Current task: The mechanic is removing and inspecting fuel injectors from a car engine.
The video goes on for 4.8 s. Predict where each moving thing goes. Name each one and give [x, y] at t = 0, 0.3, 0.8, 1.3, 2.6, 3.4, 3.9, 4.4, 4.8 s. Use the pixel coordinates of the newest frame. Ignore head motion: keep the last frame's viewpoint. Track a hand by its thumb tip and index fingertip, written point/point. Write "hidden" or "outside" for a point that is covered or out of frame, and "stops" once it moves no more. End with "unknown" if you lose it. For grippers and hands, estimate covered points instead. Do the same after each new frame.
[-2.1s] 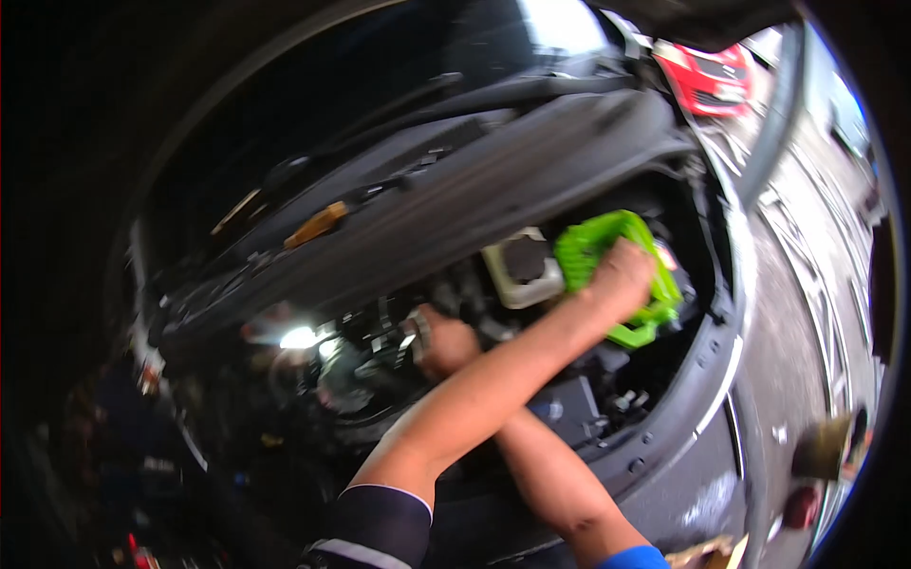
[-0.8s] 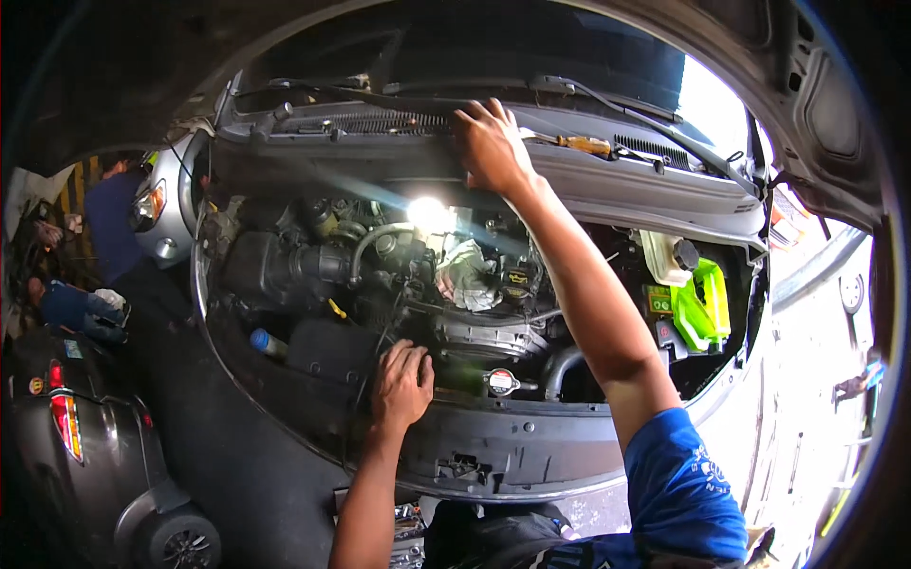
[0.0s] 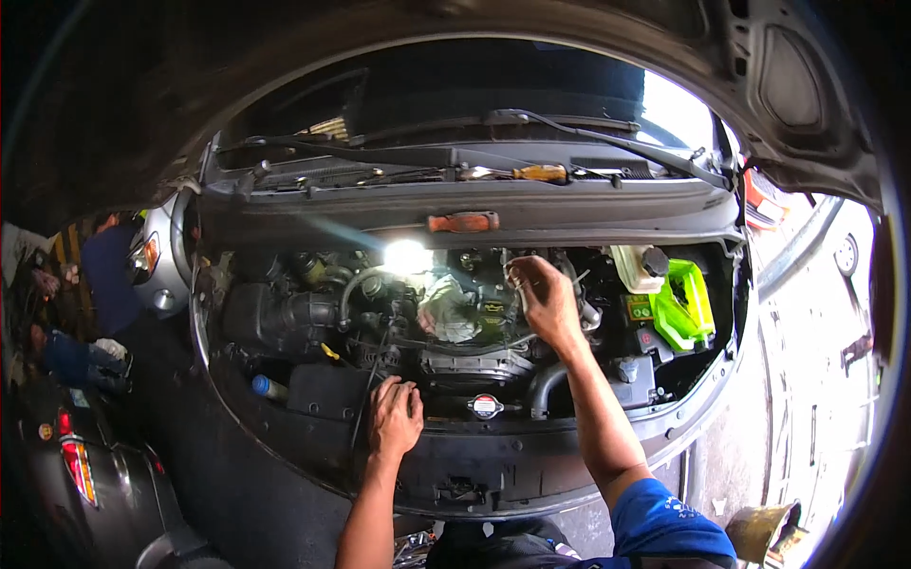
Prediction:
black-handled ratchet wrench: [249, 179] [249, 179] [249, 179] [241, 171] [616, 412] [573, 308] [563, 272] stops
metal socket extension: hidden hidden hidden hidden [280, 172] [401, 296] [431, 268] [445, 292] [432, 294]
corded work light bulb: [406, 259] [406, 259] [406, 259] [406, 259] [406, 259] [406, 259] [442, 259] [469, 260] [449, 255]
left hand: [416, 392]/[412, 386] [424, 390]/[420, 384] [438, 391]/[432, 386] [448, 393]/[441, 386] [258, 186]/[272, 176] [404, 300]/[387, 295] [446, 271]/[425, 258] [458, 293]/[436, 281] [443, 298]/[422, 287]
right hand: [517, 274]/[514, 267] [491, 256]/[485, 245] [293, 228]/[304, 214] [244, 181]/[249, 172] [590, 434]/[602, 417] [562, 320]/[559, 323] [556, 272]/[548, 281] stops

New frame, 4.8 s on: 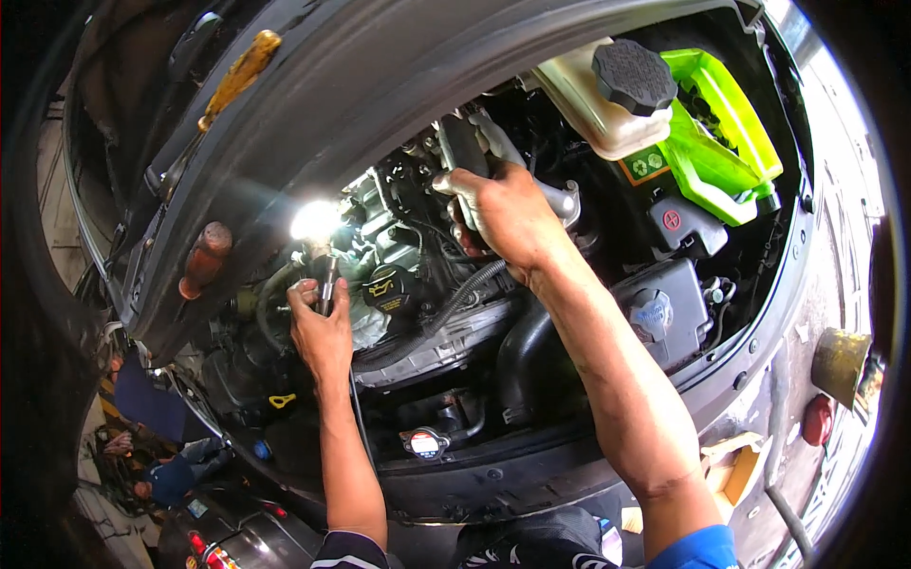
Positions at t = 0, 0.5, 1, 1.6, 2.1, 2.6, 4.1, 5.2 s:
black-handled ratchet wrench: [463, 154] [461, 142] [463, 138] [461, 138] [443, 149] [417, 157] [396, 166] [449, 170]
metal socket extension: [326, 286] [328, 290] [339, 235] [355, 172] [349, 163] [362, 162] [365, 164] [261, 334]
corded work light bulb: [317, 225] [306, 231] [346, 234] stops
left hand: [340, 283]/[311, 285] [340, 292]/[314, 288] [325, 222]/[311, 214] [369, 162]/[356, 147] [356, 171]/[349, 149] [370, 172]/[369, 142] [365, 167]/[364, 146] [235, 356]/[230, 345]
right hand: [451, 175]/[451, 194] [439, 188]/[427, 183] [441, 163]/[456, 181] [439, 177]/[458, 170] [431, 184]/[462, 149] [406, 192]/[434, 134] [388, 199]/[413, 147] [443, 191]/[455, 130]

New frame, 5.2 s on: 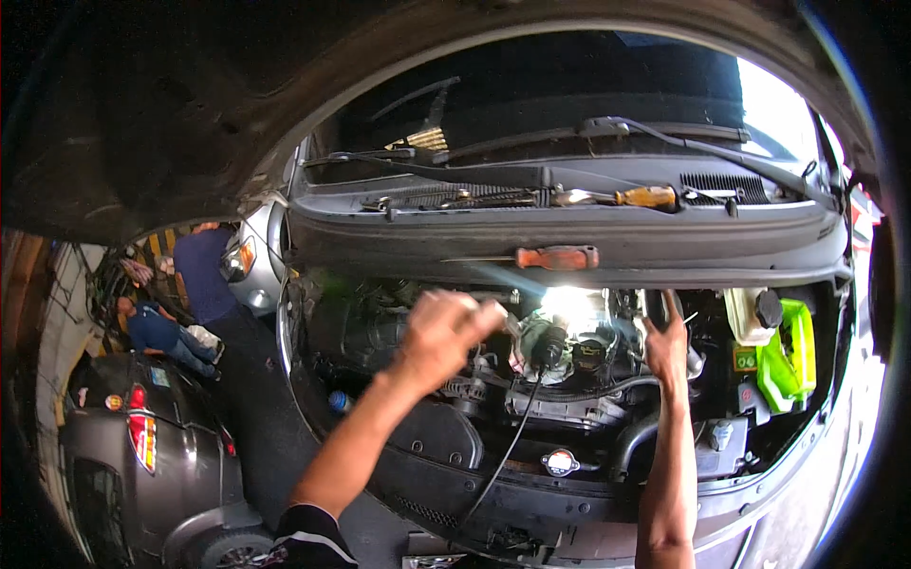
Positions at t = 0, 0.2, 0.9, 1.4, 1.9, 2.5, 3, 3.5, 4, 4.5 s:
black-handled ratchet wrench: [656, 309] [663, 338] [480, 301] [343, 200] [343, 203] stops
metal socket extension: [504, 321] [375, 200] [373, 206] hidden hidden hidden hidden hidden hidden hidden
corded work light bulb: [565, 306] [565, 306] [565, 306] [565, 306] [565, 306] [565, 306] [571, 306] [510, 284] [509, 283] [528, 291]
left hand: [480, 320]/[498, 310] [354, 214]/[368, 193] [373, 314]/[369, 304] [409, 374]/[394, 358] [406, 374]/[392, 358] [567, 381]/[545, 345] [539, 352]/[533, 334] [498, 307]/[492, 287] [500, 306]/[493, 287] [508, 304]/[500, 283]
right hand: [643, 318]/[666, 288] [656, 367]/[671, 316] [496, 356]/[478, 282] [354, 214]/[364, 204] [334, 232]/[332, 203] [630, 354]/[646, 338] [631, 345]/[635, 334] [575, 296]/[580, 272] [583, 288]/[585, 285] [580, 287]/[583, 280]

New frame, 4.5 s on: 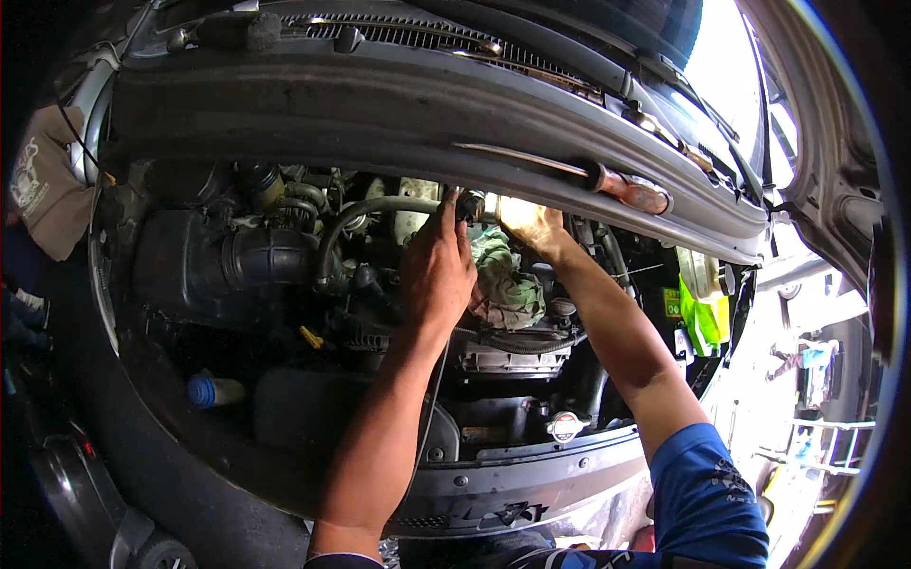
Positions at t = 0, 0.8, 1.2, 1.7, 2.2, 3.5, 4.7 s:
left hand: [465, 223]/[453, 191] [463, 225]/[454, 191] [466, 227]/[455, 193] [472, 228]/[459, 191] [468, 254]/[458, 192] [457, 254]/[454, 192] [452, 231]/[448, 191]
right hand: [507, 205]/[508, 197] [504, 192]/[509, 186] [520, 183]/[515, 172] [517, 186]/[521, 175] [506, 189]/[512, 181] [511, 187]/[512, 177] [519, 175]/[522, 163]

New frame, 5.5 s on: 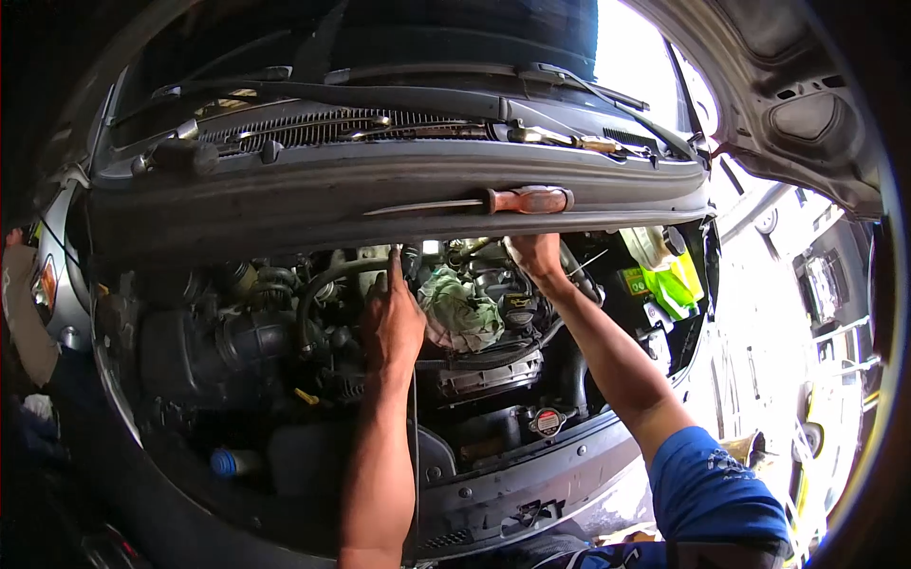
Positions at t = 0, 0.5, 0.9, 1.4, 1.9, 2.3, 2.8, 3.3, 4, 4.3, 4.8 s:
greasy green-white rag: [460, 310] [460, 310] [460, 310] [432, 304] [590, 418] [703, 483] [720, 499] [741, 484] [764, 469] [771, 498] [766, 506]
fuel injector: hidden [528, 262] [624, 316] [734, 454] [724, 508] [718, 522] [727, 512] [747, 498] [756, 505] [755, 511] [752, 513]
left hand: [405, 288]/[392, 248] [409, 312]/[383, 266] [398, 302]/[378, 265] [411, 292]/[397, 279] [527, 366]/[542, 349] [683, 465]/[690, 473] [713, 480]/[720, 489] [737, 471]/[735, 479] [756, 454]/[758, 461] [762, 490]/[769, 490] [758, 503]/[762, 506]
right hand: [501, 214]/[507, 207] [579, 251]/[568, 253] [691, 338]/[670, 326] [756, 482]/[746, 470] [726, 536]/[723, 530] [717, 543]/[713, 539] [723, 534]/[721, 533] [741, 513]/[744, 512] [746, 523]/[752, 518] [744, 537]/[747, 530] [739, 541]/[741, 536]

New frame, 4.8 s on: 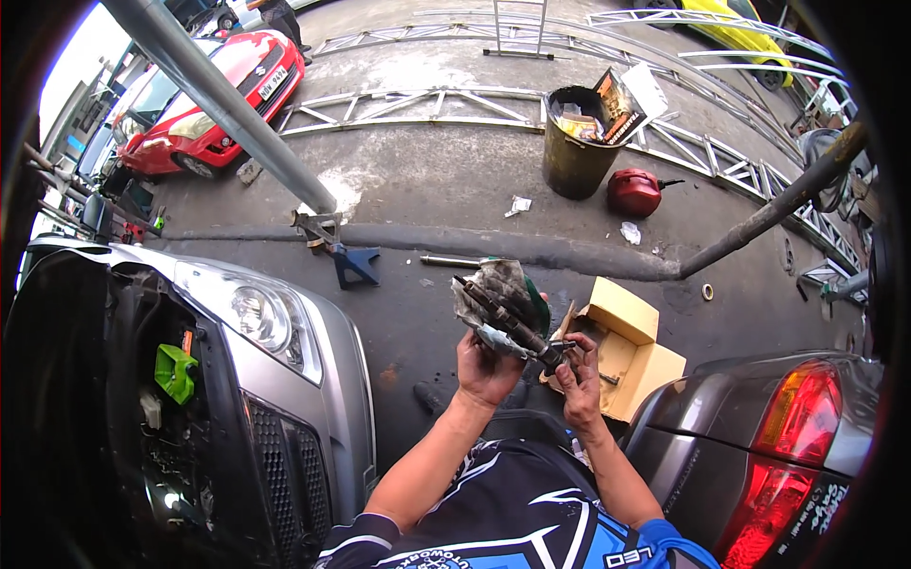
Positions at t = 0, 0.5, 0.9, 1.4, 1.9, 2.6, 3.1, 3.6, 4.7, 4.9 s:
greasy green-white rag: [500, 306] [496, 308] [490, 310] [485, 316] [495, 347] [498, 347] [488, 343] stops
fuel injector: [510, 320] [505, 323] [503, 329] [505, 328] [510, 330] [507, 342] [508, 342] [504, 344] [505, 338] [506, 334]
left hand: [484, 313]/[518, 288] [478, 313]/[512, 286] [474, 315]/[507, 287] [466, 313]/[507, 290] [471, 327]/[489, 319] [481, 333]/[503, 322] [483, 335]/[490, 322] [478, 336]/[481, 333] [483, 328]/[489, 328] [482, 329]/[488, 329]
right hand: [554, 367]/[567, 336] [544, 372]/[563, 341] [540, 380]/[562, 350] [552, 374]/[566, 341] [563, 377]/[566, 345] [546, 390]/[572, 359] [547, 389]/[571, 362] [546, 388]/[558, 369] [542, 387]/[559, 358] [544, 384]/[568, 353]

